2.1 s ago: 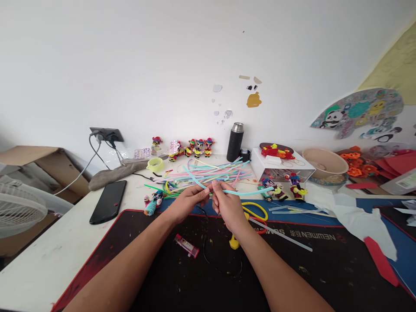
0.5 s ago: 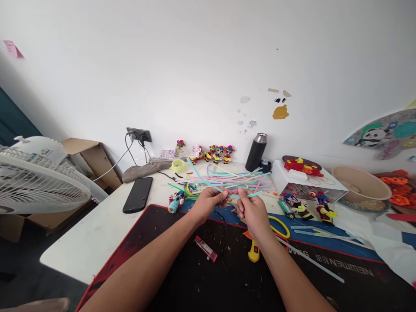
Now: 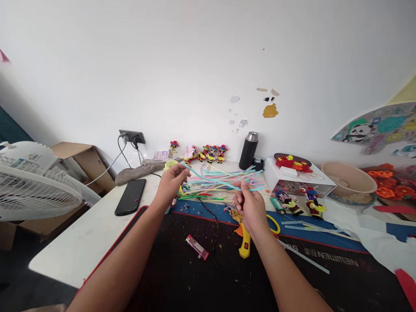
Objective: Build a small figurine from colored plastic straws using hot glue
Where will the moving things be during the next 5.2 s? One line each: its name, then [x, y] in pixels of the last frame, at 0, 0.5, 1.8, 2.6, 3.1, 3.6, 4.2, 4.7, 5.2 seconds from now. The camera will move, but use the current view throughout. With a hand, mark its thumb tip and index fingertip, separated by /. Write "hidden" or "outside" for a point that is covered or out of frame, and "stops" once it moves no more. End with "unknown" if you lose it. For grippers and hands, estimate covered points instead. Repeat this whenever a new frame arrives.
light blue plastic straw: [220, 183] [230, 183] [232, 186] [232, 185] [233, 186] [230, 186] [231, 185] [229, 186] hidden
green plastic straw: hidden hidden [209, 195] [203, 190] [210, 162] [200, 181] [203, 185] [207, 185] [207, 183]
left hand: [192, 168]/[190, 173] [193, 196]/[195, 196] [207, 193]/[206, 194] [203, 183]/[203, 182] [195, 166]/[196, 160] [190, 167]/[192, 170] [196, 171]/[198, 174] [200, 174]/[204, 177] [197, 170]/[198, 174]
right hand: [243, 178]/[235, 185] [250, 176]/[239, 184] [245, 176]/[235, 185] [245, 176]/[236, 185] [243, 178]/[234, 185] [237, 179]/[230, 189] [249, 174]/[244, 176] [244, 177]/[245, 170] [245, 176]/[238, 175]

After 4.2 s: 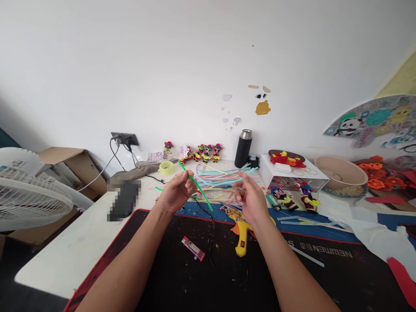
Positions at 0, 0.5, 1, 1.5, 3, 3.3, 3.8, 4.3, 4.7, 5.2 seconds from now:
green plastic straw: [197, 185] [201, 185] [200, 183] [200, 175] [197, 186] [195, 187] [189, 179] [190, 178] [187, 185] [189, 182]
left hand: [189, 171]/[191, 174] [193, 174]/[197, 177] [190, 170]/[191, 174] [192, 171]/[195, 168] [212, 185]/[209, 192] [214, 187]/[211, 194] [212, 184]/[206, 193] [215, 191]/[208, 196] [214, 194]/[211, 195] [216, 196]/[212, 199]
right hand: [243, 172]/[238, 174] [238, 175]/[239, 168] [239, 174]/[232, 173] [212, 191]/[207, 199] [219, 185]/[221, 192] [222, 184]/[223, 188] [217, 189]/[216, 194] [214, 196]/[211, 200] [217, 191]/[215, 196] [217, 192]/[217, 196]

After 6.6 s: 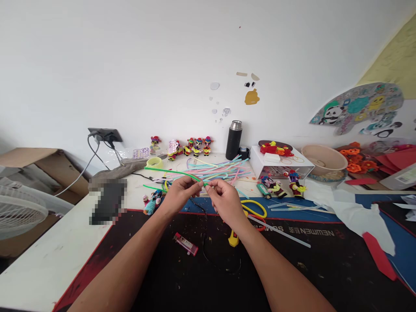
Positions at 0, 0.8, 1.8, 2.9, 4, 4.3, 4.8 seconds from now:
green plastic straw: [177, 172] [178, 176] [181, 170] [177, 181] [176, 183] [175, 182] [179, 179]

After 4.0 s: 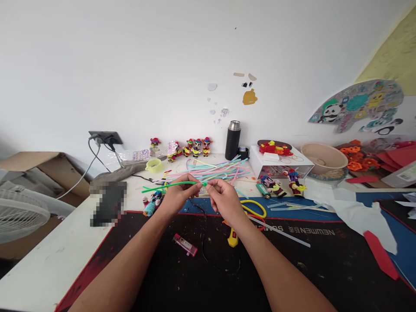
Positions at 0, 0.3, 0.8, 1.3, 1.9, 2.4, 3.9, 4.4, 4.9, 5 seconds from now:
green plastic straw: [174, 184] [174, 183] [178, 180] [177, 174] [175, 184] [175, 188] [178, 185] [180, 176] [182, 171] [181, 171]
right hand: [206, 184]/[207, 187] [205, 185]/[207, 188] [206, 187]/[209, 190] [204, 192]/[206, 196] [204, 186]/[207, 188] [205, 184]/[208, 188] [207, 183]/[210, 186] [204, 188]/[209, 191] stops

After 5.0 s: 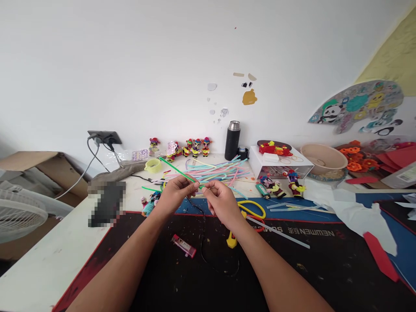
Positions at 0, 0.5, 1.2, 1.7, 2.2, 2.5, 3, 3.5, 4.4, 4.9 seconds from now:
green plastic straw: [180, 172] [178, 186] [180, 176] [179, 185] [179, 185] [181, 180] [179, 181] [180, 176] [183, 183] [188, 174]

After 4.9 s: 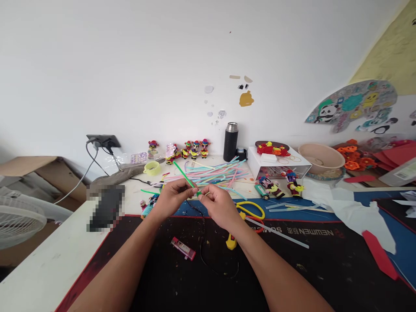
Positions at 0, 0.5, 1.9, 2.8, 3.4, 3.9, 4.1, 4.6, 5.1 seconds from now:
green plastic straw: [186, 177] [181, 183] [182, 179] [182, 188] [185, 181] [189, 178] [189, 178] [185, 189] [183, 186]
right hand: [199, 196]/[201, 198] [203, 187]/[206, 191] [200, 190]/[202, 193] [204, 186]/[208, 190] [200, 194]/[204, 198] [201, 189]/[205, 192] [200, 190]/[205, 193] [203, 187]/[206, 191] [202, 193]/[205, 196]

